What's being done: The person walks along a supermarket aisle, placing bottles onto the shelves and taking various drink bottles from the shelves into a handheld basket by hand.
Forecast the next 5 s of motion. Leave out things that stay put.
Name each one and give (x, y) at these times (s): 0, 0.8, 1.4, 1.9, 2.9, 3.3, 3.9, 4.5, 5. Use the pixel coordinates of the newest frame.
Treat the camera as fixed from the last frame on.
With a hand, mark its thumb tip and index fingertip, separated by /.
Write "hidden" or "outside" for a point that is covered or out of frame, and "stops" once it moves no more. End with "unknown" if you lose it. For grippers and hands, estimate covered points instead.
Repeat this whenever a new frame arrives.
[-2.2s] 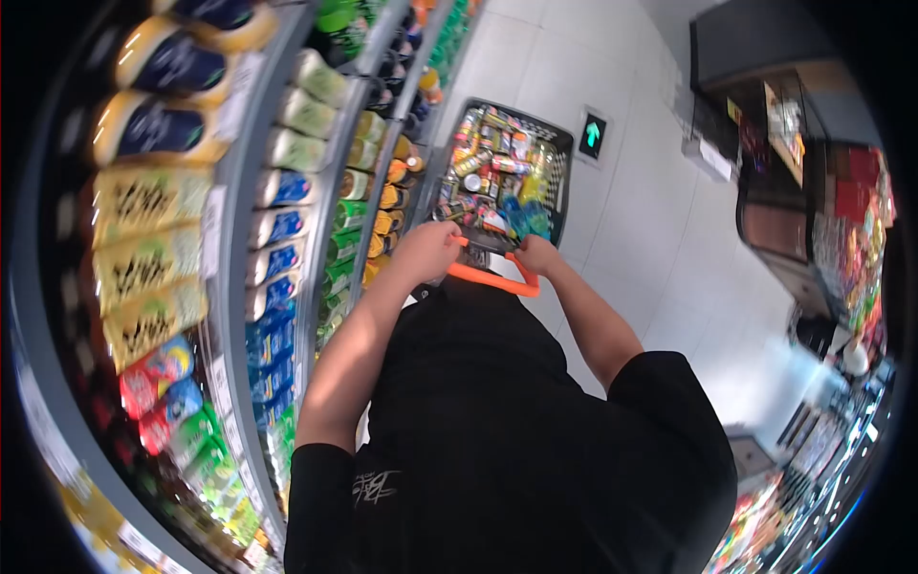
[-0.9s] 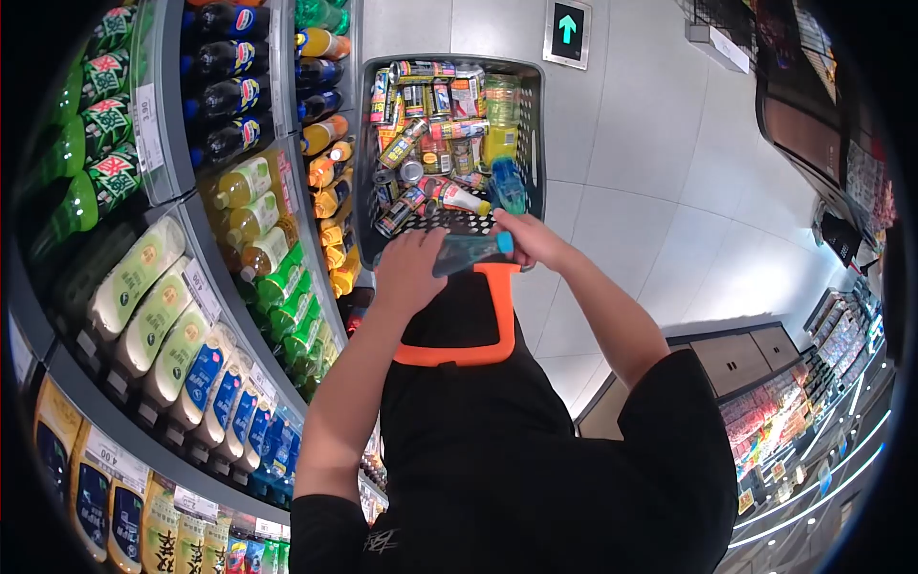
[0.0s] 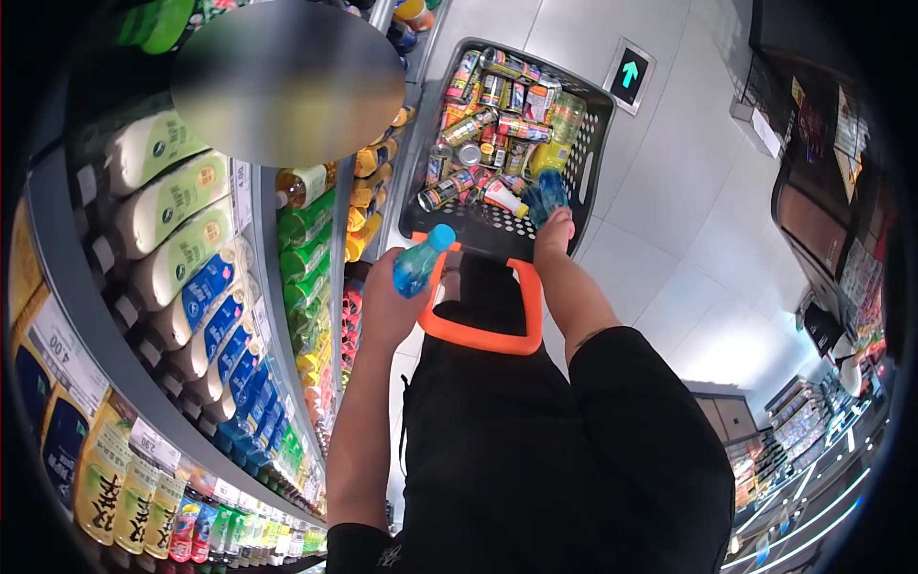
blue soda bottle: (417, 264) (336, 414) (322, 533) (323, 559) outside outside outside outside outside
blue soda bottle: (551, 194) (508, 226) (321, 473) (323, 536) outside outside outside outside outside
blue soda bottle: (538, 202) (519, 234) (346, 486) (336, 510) hidden hidden hidden hidden hidden
left hand: (428, 285)/(401, 252) (374, 432)/(342, 397) (317, 559)/(306, 536) outside/(306, 561) outside outside outside outside outside
right hand: (552, 230)/(563, 214) (543, 278)/(546, 286) (417, 537)/(411, 529) (380, 553)/(399, 551) unknown

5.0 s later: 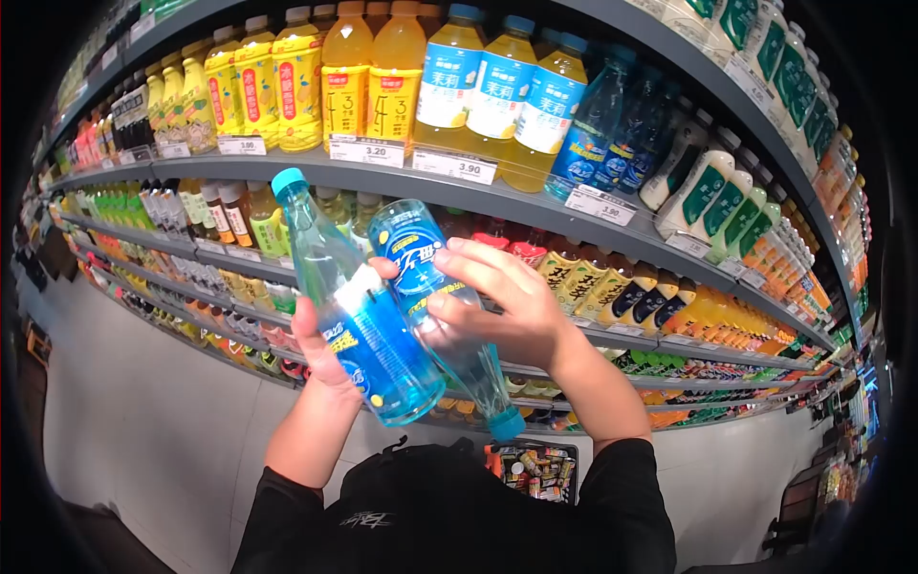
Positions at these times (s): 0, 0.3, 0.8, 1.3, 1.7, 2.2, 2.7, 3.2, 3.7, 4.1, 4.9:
blue soda bottle: (359, 309) (346, 321) (319, 303) (334, 293) (353, 274) (502, 214) (662, 182) (689, 154) (674, 168) (667, 173) (659, 176)
blue soda bottle: (442, 309) (589, 266) (668, 159) (638, 145) (635, 144) (621, 168) stops
left hand: (282, 298)/(390, 267) (283, 344)/(402, 283) (258, 334)/(371, 248) (285, 331)/(378, 242) (317, 300)/(404, 225) (534, 240)/(537, 203) (670, 285)/(649, 166) (698, 154)/(723, 138) (701, 155)/(724, 136) (696, 149)/(709, 134) (690, 148)/(706, 136)
right hand: (452, 323)/(433, 305) (563, 287)/(628, 231) (650, 171)/(662, 150) (630, 145)/(643, 135) (636, 144)/(655, 134) (482, 338)/(542, 262) (640, 250)/(704, 205) (663, 189)/(702, 171) (654, 187)/(695, 178) (654, 193)/(699, 176) (656, 195)/(698, 179)

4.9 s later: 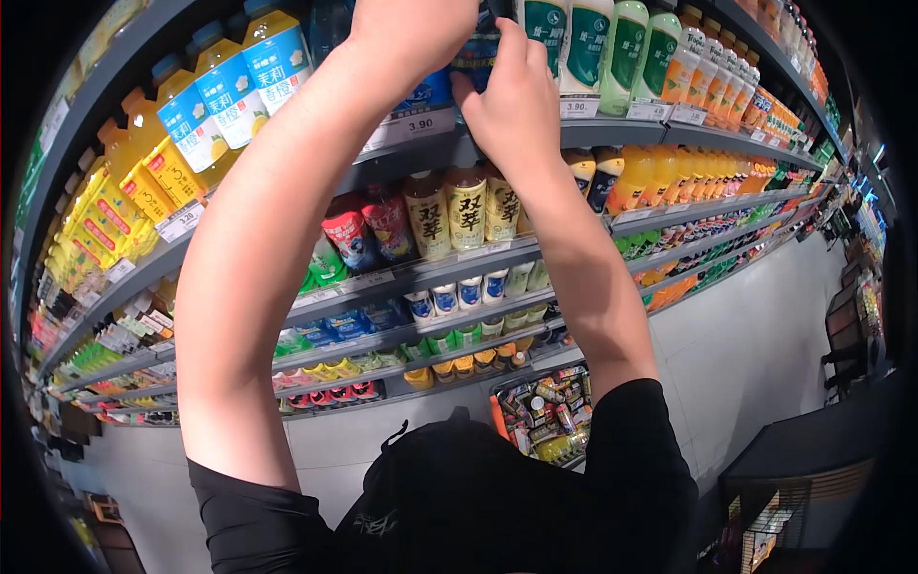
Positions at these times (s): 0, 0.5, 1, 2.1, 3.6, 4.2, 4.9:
dark shopping basket with orange handle: (544, 416) (544, 416) (551, 408) (502, 432) (326, 482) (262, 495) (260, 502)
left hand: outside (446, 245)/(471, 210) (361, 546)/(360, 546) (329, 559)/(333, 559) (250, 560)/(256, 559) (200, 545)/(204, 546) (181, 531)/(185, 531)
right hand: (461, 75)/(504, 23) (550, 252)/(551, 247) (487, 430)/(495, 436) (477, 439)/(483, 446) (304, 462)/(314, 468) (254, 520)/(264, 522) (249, 515)/(257, 517)

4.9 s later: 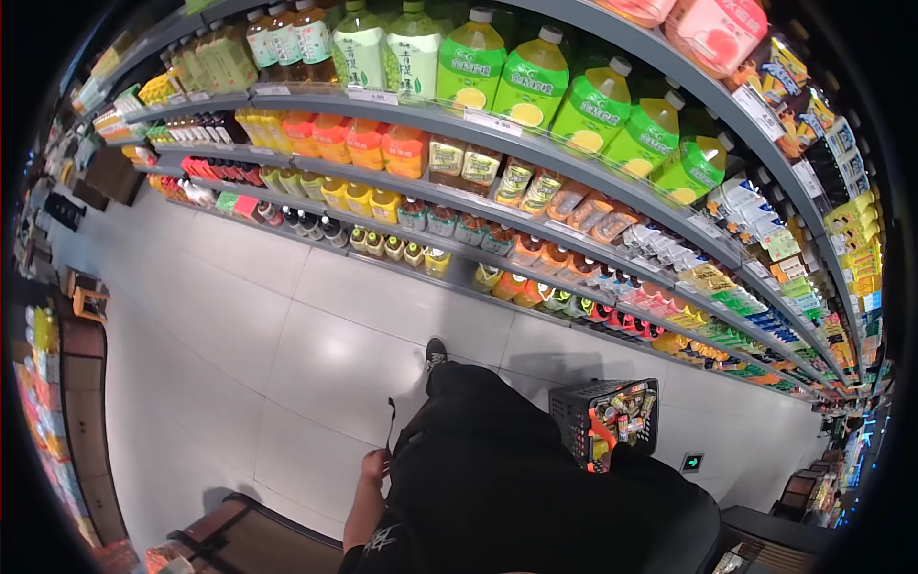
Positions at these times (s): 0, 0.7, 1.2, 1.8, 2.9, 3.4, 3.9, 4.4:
dark shopping basket with orange handle: (605, 422) (577, 425) (545, 410) (541, 394) (522, 367) stops
large green lemon drink bottle: (532, 82) (532, 82) (532, 82) (532, 82) (532, 82) (525, 82) (525, 75) (525, 307)
left hand: (385, 451)/(387, 448) (359, 292)/(362, 293) (317, 321)/(322, 325) (310, 268)/(313, 271) (419, 145)/(424, 141) (496, 26)/(471, 20) (487, 31)/(476, 25) (492, 33)/(474, 24)
right hand: (593, 439)/(595, 440) (584, 403)/(583, 409) (556, 359)/(558, 362) (547, 322)/(545, 323) (510, 159)/(514, 165) (528, 30)/(548, 51) (531, 49)/(550, 51) (542, 294)/(557, 305)

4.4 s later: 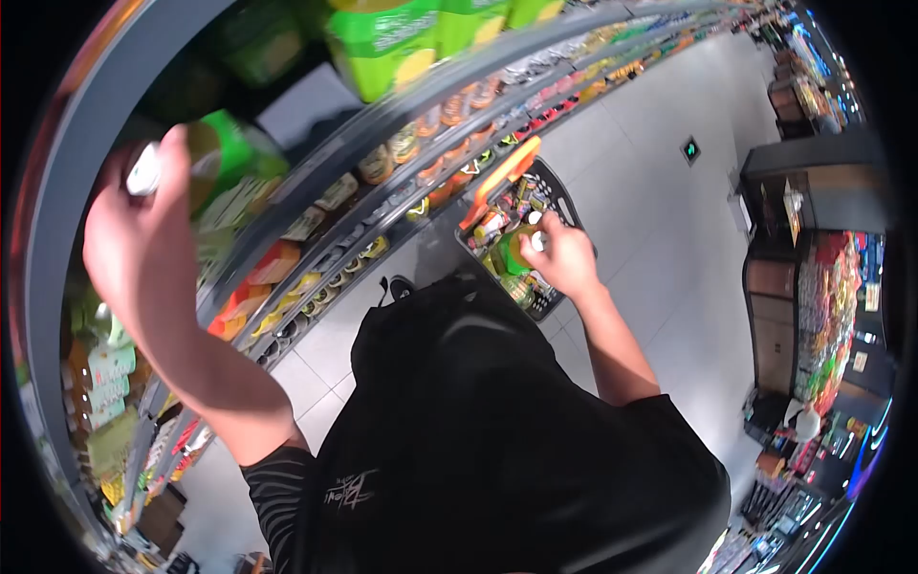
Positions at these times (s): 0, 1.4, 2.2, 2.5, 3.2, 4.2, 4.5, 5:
large green lemon drink bottle: (515, 251) (483, 245) stops
large green lemon drink bottle: (222, 165) (483, 246) (527, 247) (510, 262) stops
large green lemon drink bottle: (473, 17) (473, 17) (473, 17) (473, 17) (473, 17) (643, 23) (629, 182) (554, 284)
large green lemon drink bottle: (387, 40) (387, 40) (387, 40) (387, 40) (387, 40) (460, 58) (531, 204) (536, 237)
left hand: (175, 138)/(149, 155) (495, 274)/(470, 250) (494, 253)/(482, 242) (404, 342)/(390, 341) (413, 140)/(405, 130) (560, 83)/(520, 36) (561, 184)/(528, 165) (565, 238)/(555, 223)
right hand: (525, 239)/(543, 230) (485, 247)/(492, 241) (524, 259)/(540, 239) (505, 277)/(523, 262) (512, 176)/(516, 183) (654, 9)/(695, 19) (624, 163)/(635, 157) (554, 283)/(566, 285)

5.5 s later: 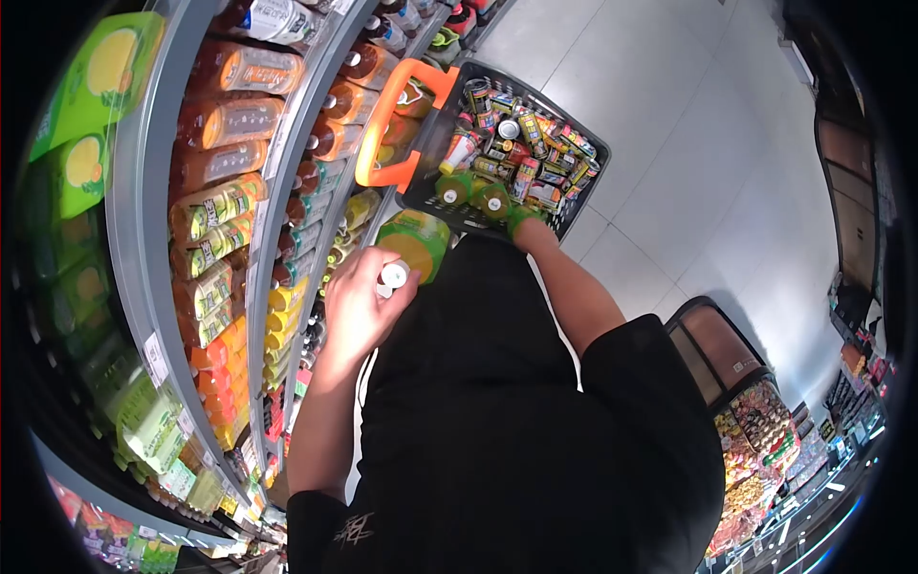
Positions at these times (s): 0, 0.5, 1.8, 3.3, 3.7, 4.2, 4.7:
large green lemon drink bottle: (409, 248) (460, 193) (466, 160) stops
large green lemon drink bottle: hidden hidden hidden (548, 174) (532, 189) (486, 160) (496, 155)
large green lemon drink bottle: (72, 175) (72, 175) (72, 175) (151, 359) (315, 304) (344, 297) (414, 212)
left hand: (412, 275)/(391, 263) (470, 233)/(460, 211) (153, 311)/(158, 307) (131, 515)/(109, 464) (293, 339)/(273, 331) (333, 328)/(308, 316) (412, 245)/(391, 215)
right hand: (519, 236)/(526, 225) (450, 231)/(465, 171) (150, 83)/(158, 81) (556, 169)/(580, 164) (537, 179)/(555, 180) (486, 153)/(494, 160) (415, 243)/(419, 177)

